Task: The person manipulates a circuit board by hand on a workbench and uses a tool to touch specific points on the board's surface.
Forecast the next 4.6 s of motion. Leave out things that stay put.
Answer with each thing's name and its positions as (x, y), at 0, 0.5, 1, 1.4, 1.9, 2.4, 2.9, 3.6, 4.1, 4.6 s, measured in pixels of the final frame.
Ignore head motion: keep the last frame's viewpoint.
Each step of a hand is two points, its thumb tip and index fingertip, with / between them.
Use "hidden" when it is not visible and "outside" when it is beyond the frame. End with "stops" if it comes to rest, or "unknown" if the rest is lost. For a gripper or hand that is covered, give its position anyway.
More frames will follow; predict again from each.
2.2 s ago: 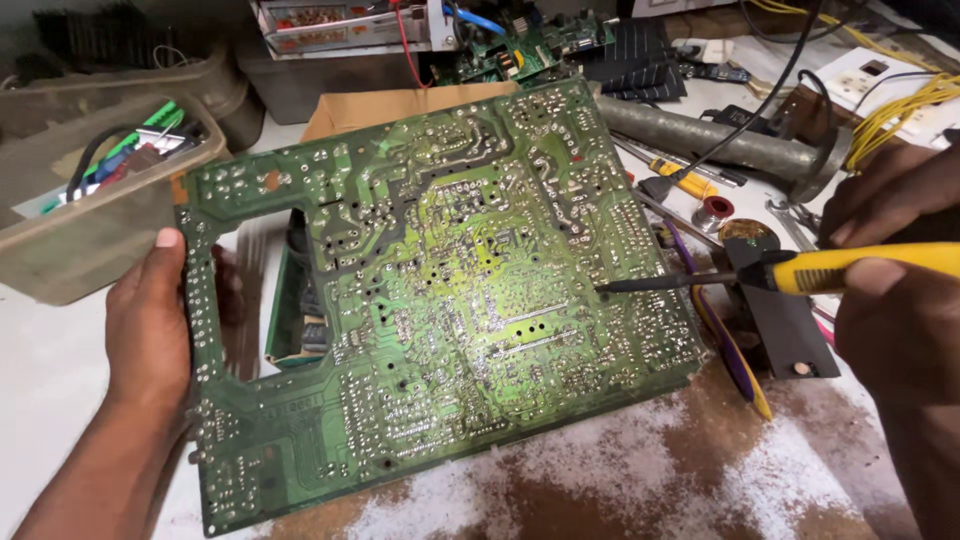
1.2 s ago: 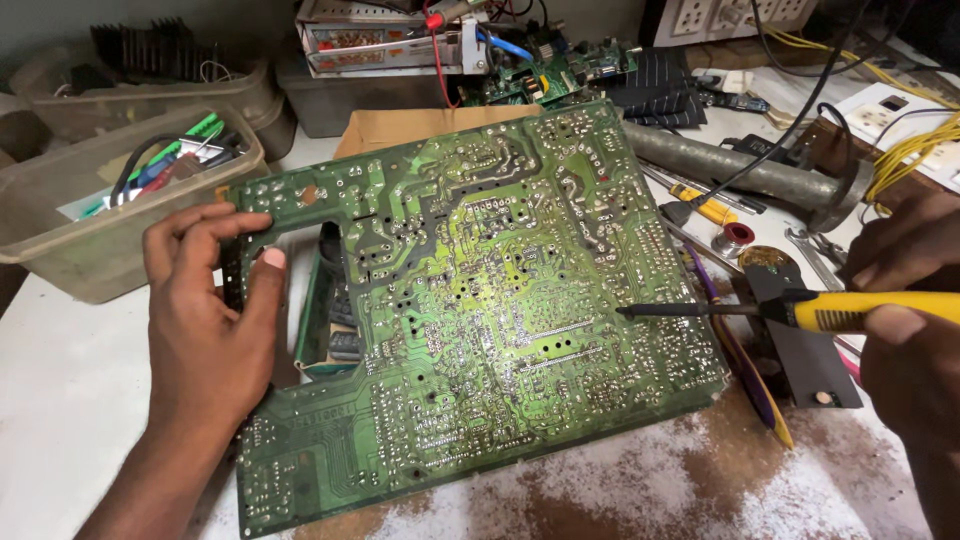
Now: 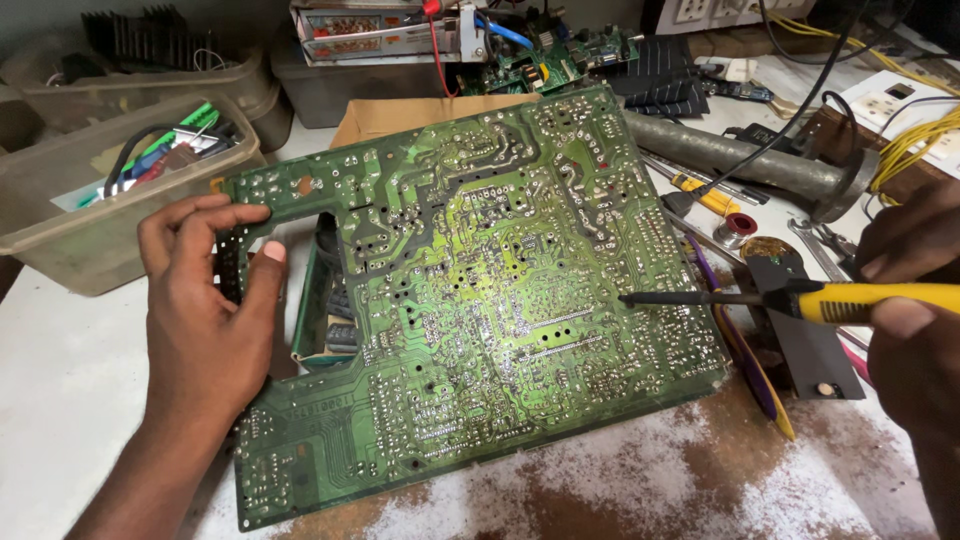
yellow-handled soldering iron: (825, 303) (818, 317) (813, 320) (816, 316) (820, 315) (817, 322) (858, 292) (826, 308) stops
left hand: (274, 249)/(258, 219) (276, 250)/(259, 218) (276, 250)/(257, 220) (278, 250)/(259, 220) (281, 248)/(263, 217) (283, 249)/(263, 217) (276, 248)/(236, 202) (277, 251)/(226, 195) stops
right hand: (900, 286)/(881, 287) (887, 301)/(869, 288) (878, 330)/(878, 311) (879, 315)/(876, 296) (889, 307)/(874, 295) (875, 316)/(872, 304) (922, 295)/(899, 304) (891, 310)/(881, 306) (897, 311)/(885, 307) (905, 297)/(887, 306)

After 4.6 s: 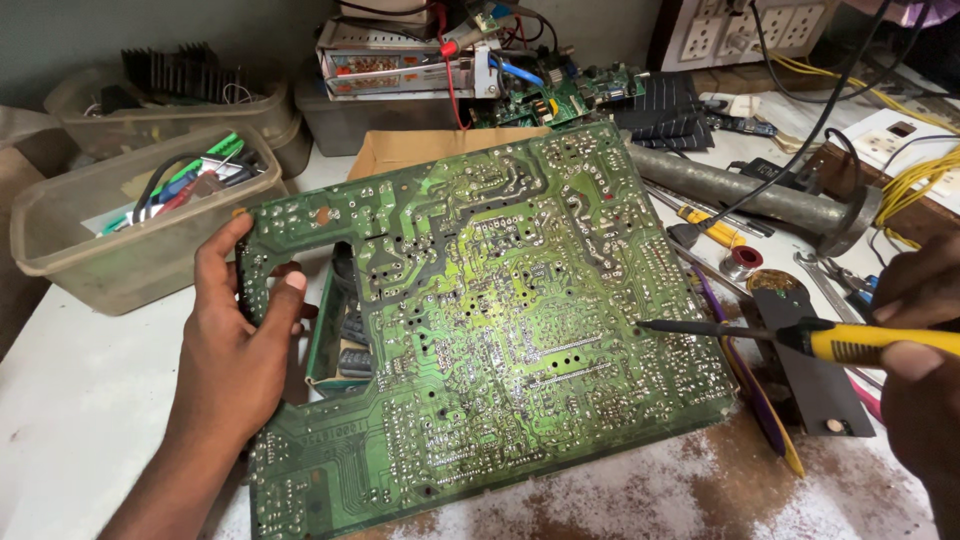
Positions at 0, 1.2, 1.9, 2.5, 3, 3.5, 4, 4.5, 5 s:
yellow-handled soldering iron: (837, 342) (838, 347) (836, 345) (834, 358) stops
right hand: (910, 333)/(893, 341) (902, 348)/(897, 345) (902, 350)/(895, 344) (884, 350)/(874, 348) (883, 361)/(882, 351) (893, 355)/(882, 347) (884, 365)/(879, 354) (895, 352)/(883, 340) (891, 354)/(878, 342)

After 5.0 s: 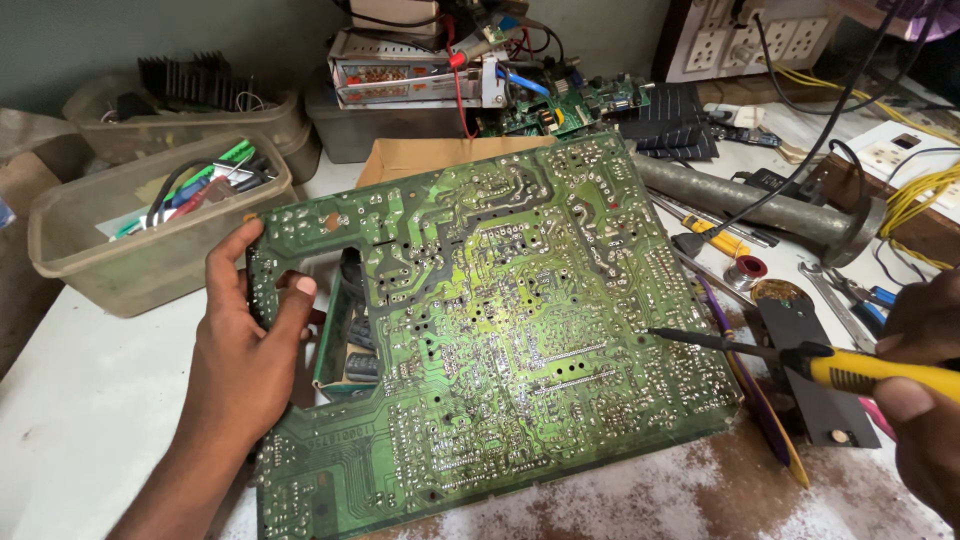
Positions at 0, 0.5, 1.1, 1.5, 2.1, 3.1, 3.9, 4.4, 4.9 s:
yellow-handled soldering iron: (837, 369) (851, 355) (834, 359) (838, 357) (838, 363) (848, 354) (846, 359) stops
right hand: (896, 365)/(884, 352) (920, 364)/(906, 364) (896, 354)/(890, 359) (904, 360)/(893, 359) (904, 359)/(893, 363) (903, 361)/(898, 351) (897, 367)/(891, 359) (895, 361)/(888, 347) (899, 368)/(897, 349)

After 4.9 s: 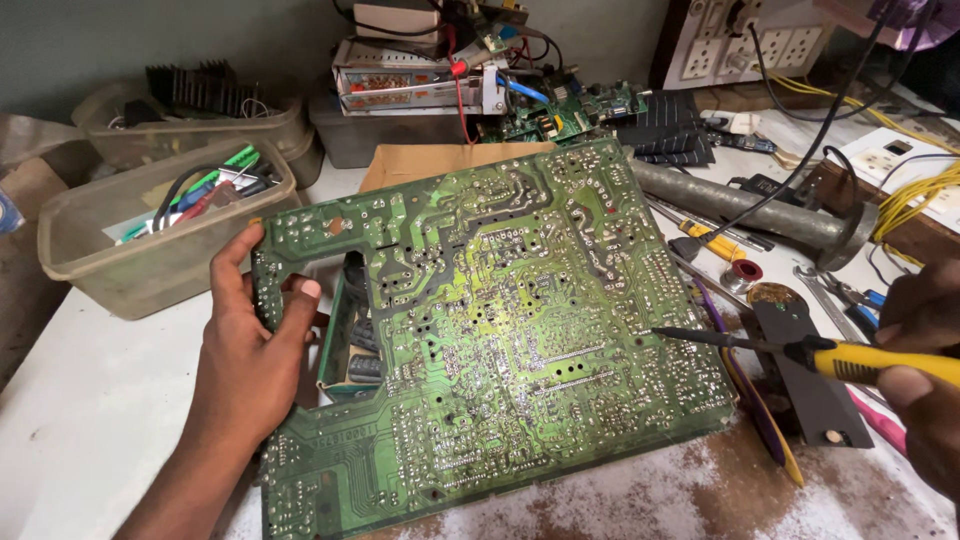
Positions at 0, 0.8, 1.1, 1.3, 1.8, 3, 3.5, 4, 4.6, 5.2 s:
yellow-handled soldering iron: (840, 360) (845, 363) (842, 364) (842, 364) (837, 361) (846, 346) (854, 341) (844, 345) stops
right hand: (897, 370)/(895, 352) (901, 373)/(899, 358) (899, 372)/(894, 345) (895, 372)/(887, 347) (892, 364)/(889, 355) (896, 342)/(900, 353) (904, 331)/(903, 346) (900, 338)/(904, 347) stops

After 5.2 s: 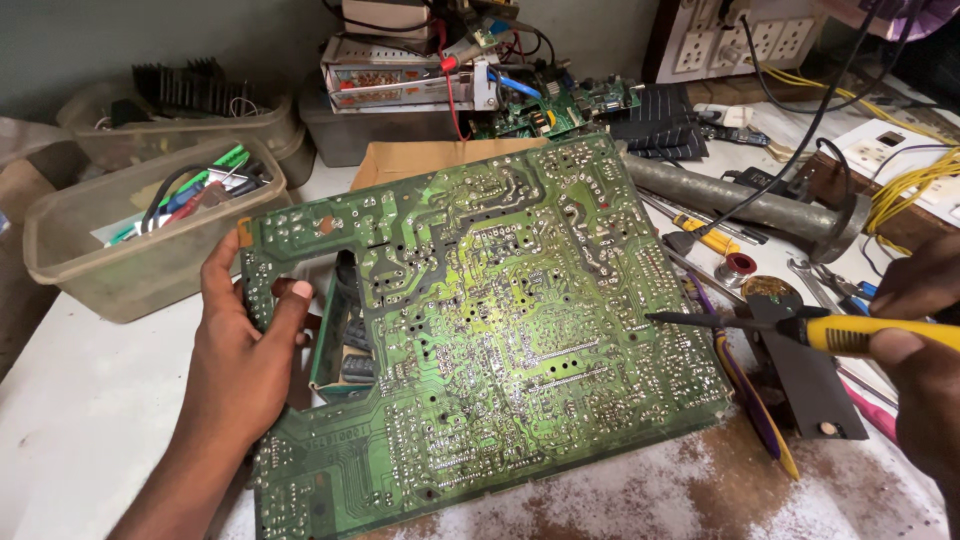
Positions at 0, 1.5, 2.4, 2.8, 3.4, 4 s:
right hand: (891, 331)/(894, 336) (892, 328)/(895, 343) (905, 331)/(901, 340) (911, 343)/(909, 353) stops

